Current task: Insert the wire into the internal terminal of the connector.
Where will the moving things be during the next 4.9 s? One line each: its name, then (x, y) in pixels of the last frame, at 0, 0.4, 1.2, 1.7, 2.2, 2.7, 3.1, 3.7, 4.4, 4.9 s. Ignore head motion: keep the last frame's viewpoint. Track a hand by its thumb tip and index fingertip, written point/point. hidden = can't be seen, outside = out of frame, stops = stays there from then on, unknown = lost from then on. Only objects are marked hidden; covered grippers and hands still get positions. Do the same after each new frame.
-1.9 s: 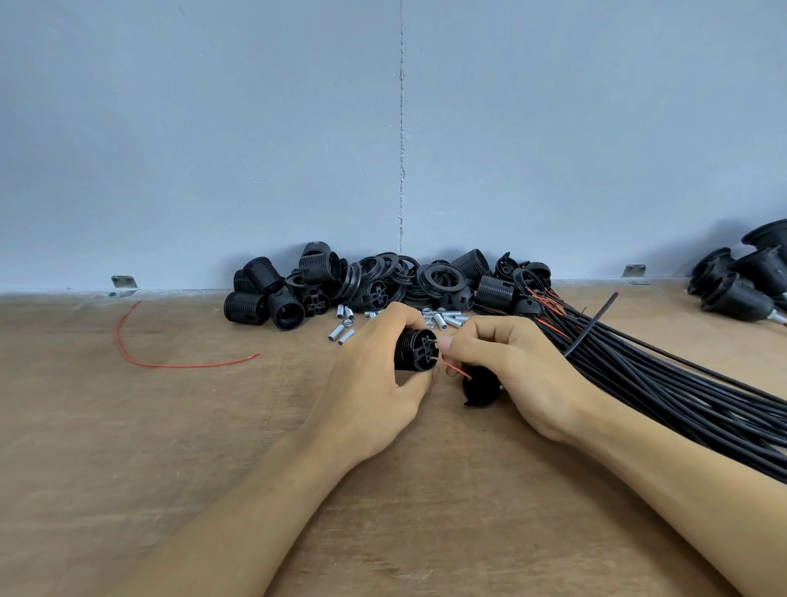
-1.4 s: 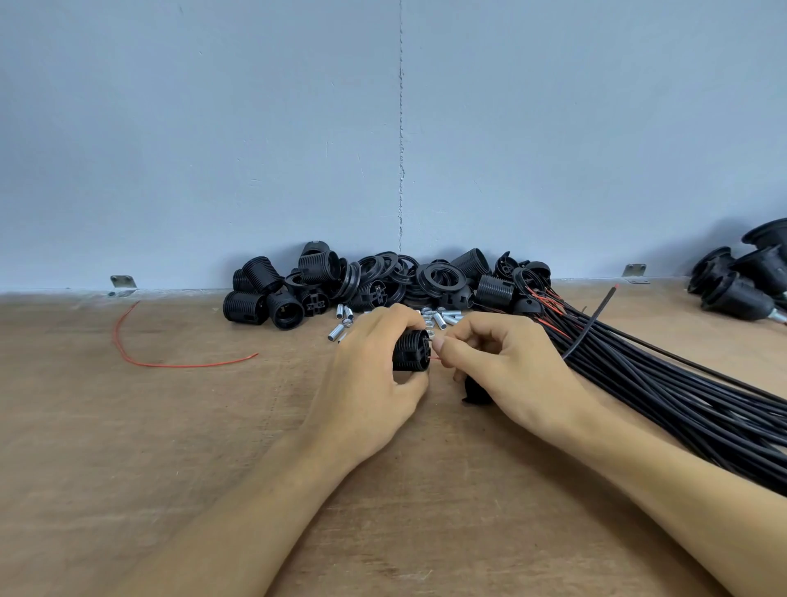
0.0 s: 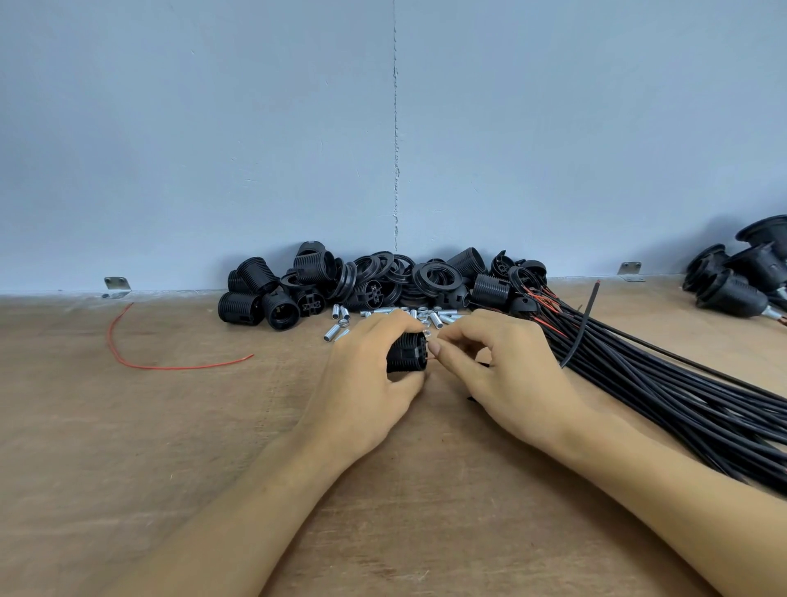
black threaded socket body: (407, 352) (412, 362) (408, 363) (412, 368) (412, 365) (385, 333) (416, 344) (431, 345) (424, 346) (414, 346)
black socket end cap: hidden hidden hidden hidden hidden (476, 346) (458, 348) (454, 373) (454, 353) (444, 353)
black cable with red wire: (584, 326) (583, 328) (581, 330) (581, 331) (582, 333) (596, 314) (589, 310) (588, 309) (592, 309) (585, 321)
left hand: (418, 364)/(426, 340) (420, 376)/(430, 348) (430, 379)/(431, 337) (438, 391)/(439, 345) (440, 384)/(437, 341) (425, 341)/(394, 313) (410, 322)/(425, 309) (422, 326)/(426, 309) (417, 334)/(417, 317) (466, 357)/(415, 328)
right hand: (433, 344)/(436, 353) (438, 353)/(440, 365) (439, 354)/(435, 361) (442, 354)/(441, 366) (438, 352)/(438, 362) (455, 364)/(456, 331) (443, 345)/(426, 329) (442, 354)/(439, 334) (444, 372)/(440, 332) (435, 379)/(420, 330)

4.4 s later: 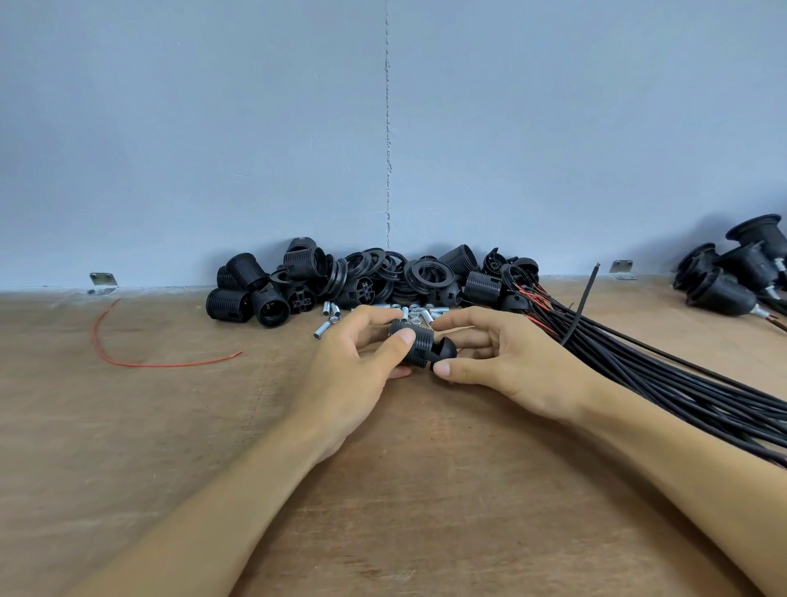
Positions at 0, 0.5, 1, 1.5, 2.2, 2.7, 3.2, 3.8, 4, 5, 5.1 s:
black threaded socket body: (414, 343) (403, 344) (403, 347) (409, 350) (417, 357) (404, 346) (394, 347) (398, 349) stops
black socket end cap: (444, 351) (434, 351) hidden hidden hidden (433, 349) (425, 347) (420, 350) (421, 349) hidden hidden
black cable with red wire: (582, 306) (575, 319) (571, 332) (572, 333) (571, 337) (584, 324) (580, 320) (575, 324) stops
left hand: (407, 331)/(408, 315) (455, 354)/(405, 325) (450, 361)/(407, 329) (446, 379)/(424, 330) (457, 380)/(431, 339) (446, 361)/(411, 325) (441, 360)/(406, 334) (441, 357)/(400, 351) (439, 355)/(400, 347) (435, 352)/(408, 343) (438, 349)/(407, 342)
right hand: (433, 370)/(430, 329) (425, 376)/(410, 327) (412, 384)/(410, 341) (413, 396)/(393, 310) (431, 397)/(389, 320) (425, 375)/(416, 340) (430, 373)/(419, 361) (418, 382)/(420, 363) (418, 384)/(427, 367) (419, 379)/(425, 362) (421, 377)/(425, 361)

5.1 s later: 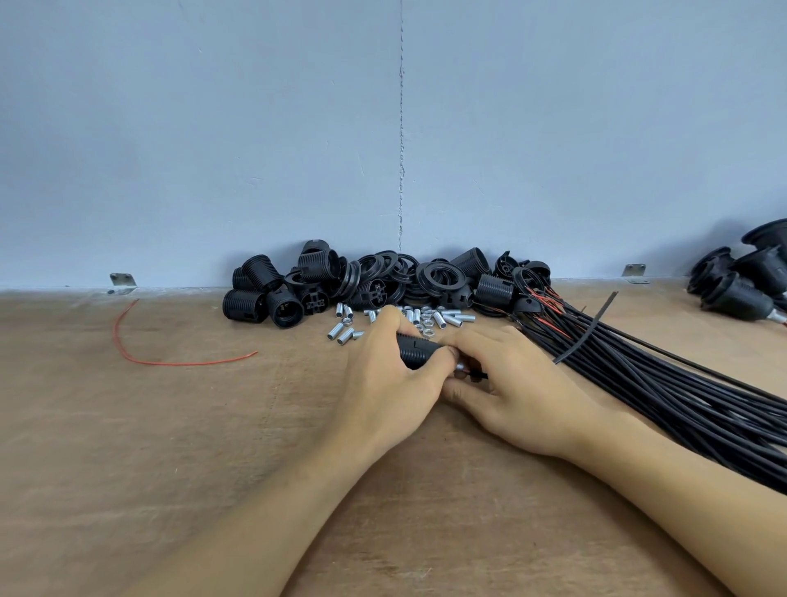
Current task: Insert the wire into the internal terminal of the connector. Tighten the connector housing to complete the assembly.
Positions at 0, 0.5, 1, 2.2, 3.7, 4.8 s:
black threaded socket body: (416, 351) (432, 346) (449, 352) (448, 357) (445, 337) (448, 331)
black cable with red wire: (589, 330) (623, 303) (666, 332) (685, 336) hidden hidden
black plastic shade ring: (441, 277) (441, 277) (438, 276) (419, 326) (421, 329) (433, 319)
left hand: (452, 351)/(421, 344) (441, 360)/(431, 328) (467, 364)/(442, 349) (379, 302)/(399, 320) (415, 335)/(415, 335) (419, 341)/(425, 333)
right hand: (435, 378)/(438, 363) (479, 352)/(450, 326) (452, 284)/(448, 268) (455, 345)/(446, 320) (442, 355)/(446, 313) (462, 318)/(450, 332)

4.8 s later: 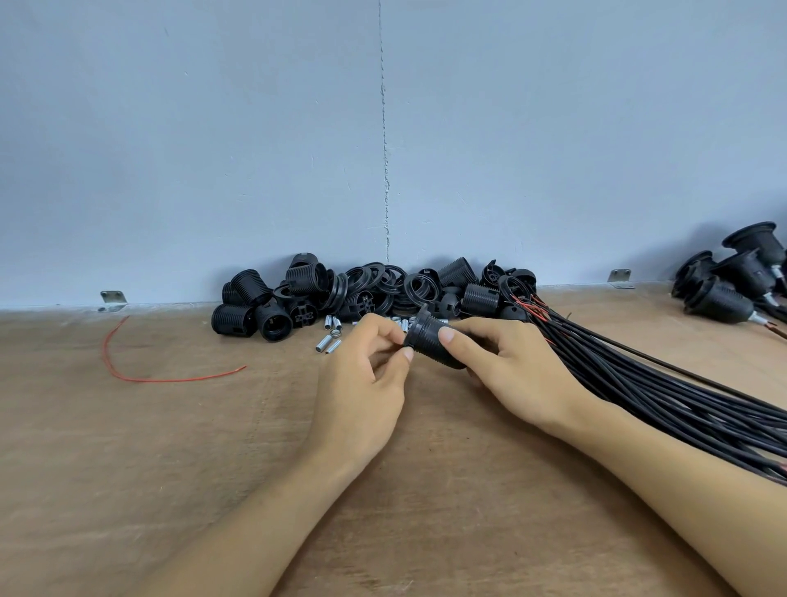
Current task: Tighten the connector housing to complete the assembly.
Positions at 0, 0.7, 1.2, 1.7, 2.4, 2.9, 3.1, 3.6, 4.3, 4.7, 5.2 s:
black threaded socket body: (432, 341) (432, 344) (440, 338) (442, 333) (429, 349) (421, 360) (427, 349) (453, 303) (556, 269) (614, 283) (610, 286)
black socket end cap: (457, 358) (458, 358) (463, 354) (465, 347) (453, 363) (454, 351) (454, 346) (478, 304) hidden hidden (630, 293)
black cable with red wire: hidden hidden hidden hidden hidden hidden hidden hidden (693, 464) (758, 343) (735, 347)
black plastic shade ring: (416, 330) (414, 336) (426, 327) (424, 327) (411, 344) (403, 358) (408, 349) (442, 307) (550, 266) (608, 278) (609, 271)
left hand: (404, 351)/(409, 345) (407, 361)/(413, 340) (411, 315)/(438, 345) (376, 303)/(426, 337) (384, 300)/(439, 326) (381, 302)/(434, 326) (385, 304)/(430, 317) (355, 300)/(405, 340) (363, 301)/(412, 354) (366, 299)/(412, 352) (369, 303)/(414, 352)
right hand: (445, 328)/(434, 343) (446, 322)/(433, 350) (447, 324)/(439, 351) (456, 316)/(446, 342) (442, 334)/(424, 343) (431, 345)/(416, 347) (433, 343)/(423, 327) (447, 299)/(444, 274) (548, 267)/(559, 263) (606, 287)/(621, 271) (561, 282)/(566, 280)

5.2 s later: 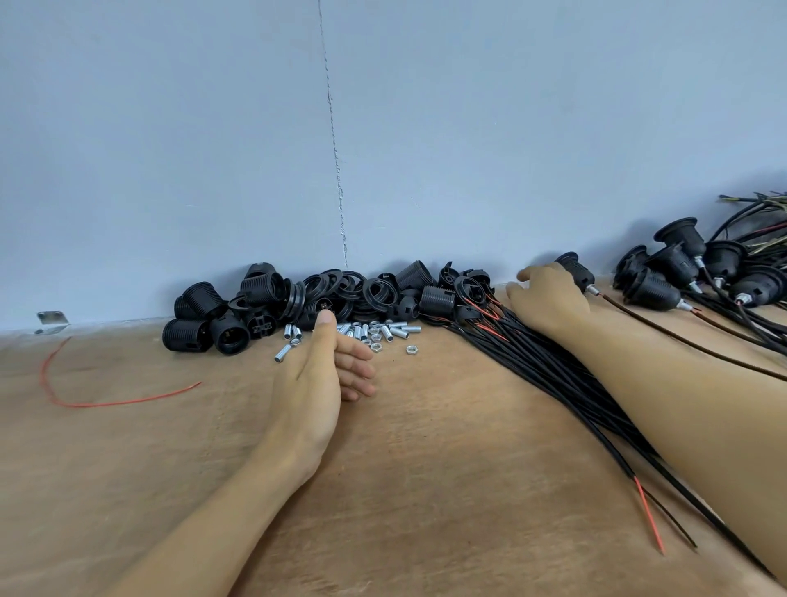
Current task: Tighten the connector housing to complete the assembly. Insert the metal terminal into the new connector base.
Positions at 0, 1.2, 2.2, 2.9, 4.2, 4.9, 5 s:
small threaded metal tube: hidden hidden (382, 353) (382, 352) (381, 360) (365, 354) (360, 356)
left hand: (323, 311)/(370, 357) (347, 369)/(354, 357) (378, 371)/(382, 372) (369, 372)/(376, 380) (370, 367)/(377, 367) (336, 348)/(346, 344) (336, 349)/(345, 342)
right hand: (512, 280)/(517, 278) (401, 341)/(400, 338) (383, 352)/(372, 332) (393, 350)/(387, 347) (388, 355)/(382, 352) (376, 354)/(370, 350) (371, 357)/(366, 353)

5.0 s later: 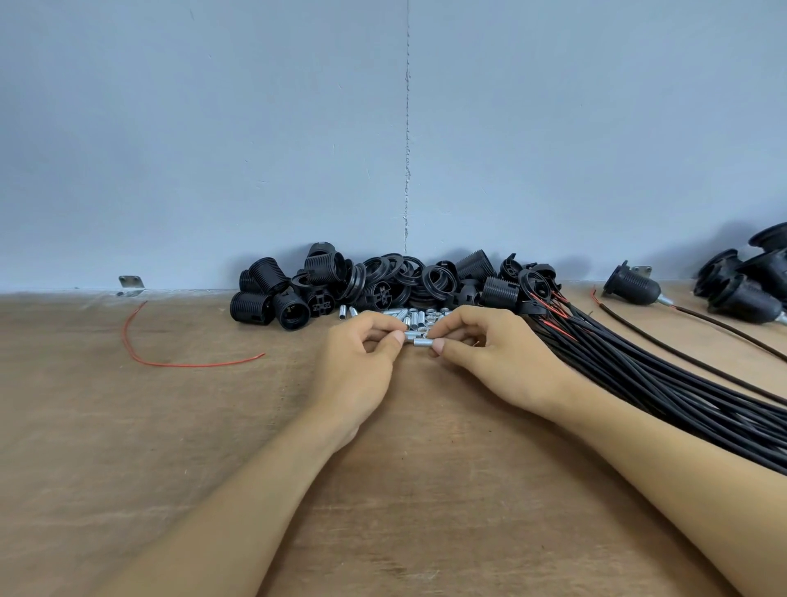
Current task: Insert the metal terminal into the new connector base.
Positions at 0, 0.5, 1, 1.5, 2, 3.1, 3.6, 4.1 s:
small threaded metal tube: (423, 342) (419, 341) (418, 334) (420, 329) (424, 331) (430, 327) (431, 332) (438, 326)
small metal nut: (406, 336) (410, 339) (410, 332) (414, 329) (417, 333) (423, 328) (426, 334) (431, 329)
left hand: (398, 332)/(410, 326) (405, 333)/(414, 327) (407, 329)/(409, 323) (410, 322)/(412, 317) (420, 335)/(419, 326) (428, 338)/(425, 320) (437, 347)/(443, 331) (439, 344)/(433, 334)
right hand: (434, 344)/(430, 339) (426, 343)/(426, 340) (423, 335)/(426, 334) (427, 329)/(429, 328) (433, 332)/(431, 327) (438, 306)/(438, 328) (436, 330)/(441, 343) (442, 324)/(451, 338)

